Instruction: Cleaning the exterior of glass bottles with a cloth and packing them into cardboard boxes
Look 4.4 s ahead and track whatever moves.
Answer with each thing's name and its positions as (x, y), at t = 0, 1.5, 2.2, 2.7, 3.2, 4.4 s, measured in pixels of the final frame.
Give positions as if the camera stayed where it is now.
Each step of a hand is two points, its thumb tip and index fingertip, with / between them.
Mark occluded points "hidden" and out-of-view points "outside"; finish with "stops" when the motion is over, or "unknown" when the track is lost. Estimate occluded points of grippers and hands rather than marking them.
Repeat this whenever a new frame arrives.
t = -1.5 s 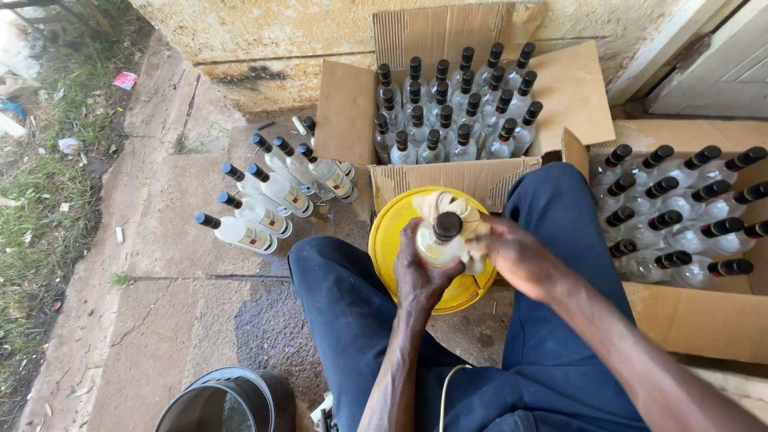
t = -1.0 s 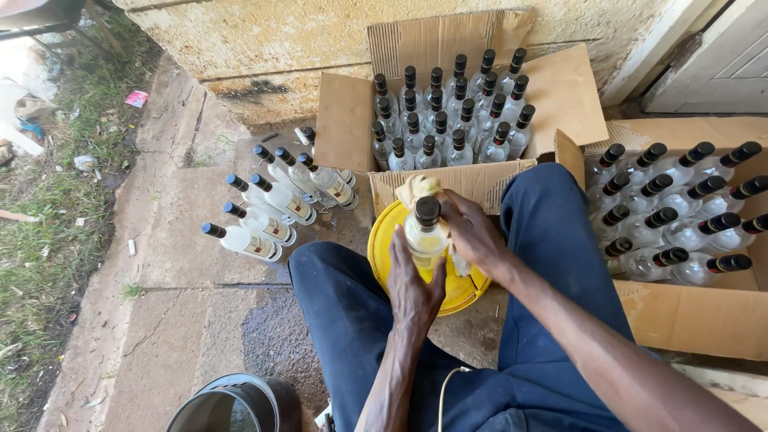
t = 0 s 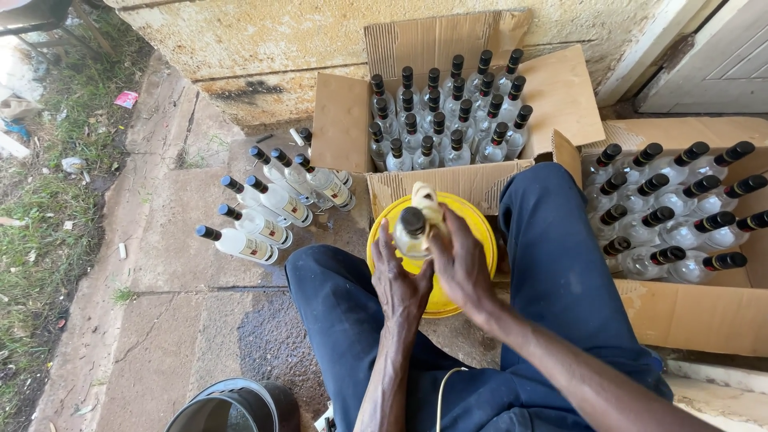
clear glass bottle with black cap: (412, 236) (383, 289) (371, 286) (366, 279) (377, 279) (373, 262)
cream cleaning cloth: (427, 204) (410, 233) (393, 236) (378, 268) (404, 223) (357, 269)
left hand: (430, 254)/(384, 220) (379, 317)/(358, 282) (374, 310)/(343, 282) (366, 296)/(339, 286) (374, 308)/(345, 283) (350, 293)/(335, 291)
right hand: (432, 231)/(431, 201) (412, 227)/(415, 233) (401, 232)/(397, 230) (373, 291)/(377, 287) (411, 217)/(413, 222) (371, 292)/(363, 271)

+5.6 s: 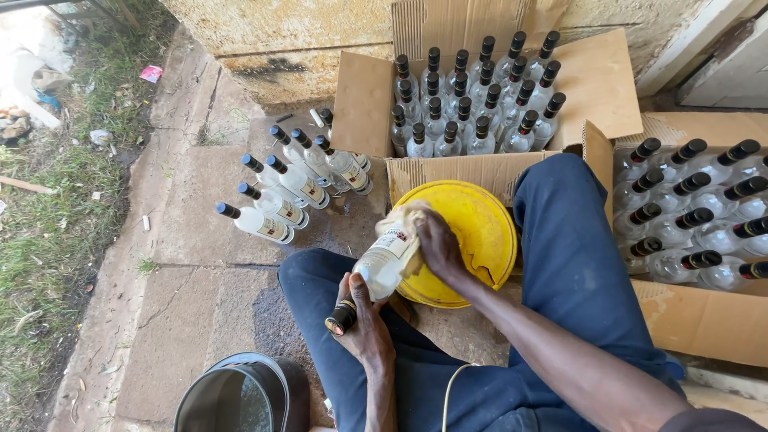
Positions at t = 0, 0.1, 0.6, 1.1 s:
clear glass bottle with black cap: (383, 264) (387, 263) (424, 275) (404, 280)
cream cleaning cloth: (406, 224) (414, 216) (462, 260) (448, 217)
left hand: (355, 281)/(348, 274) (359, 281)/(349, 273) (391, 309)/(372, 290) (388, 308)/(369, 281)
right hand: (421, 222)/(411, 222) (425, 218)/(422, 202) (456, 213)/(452, 233) (442, 216)/(459, 193)

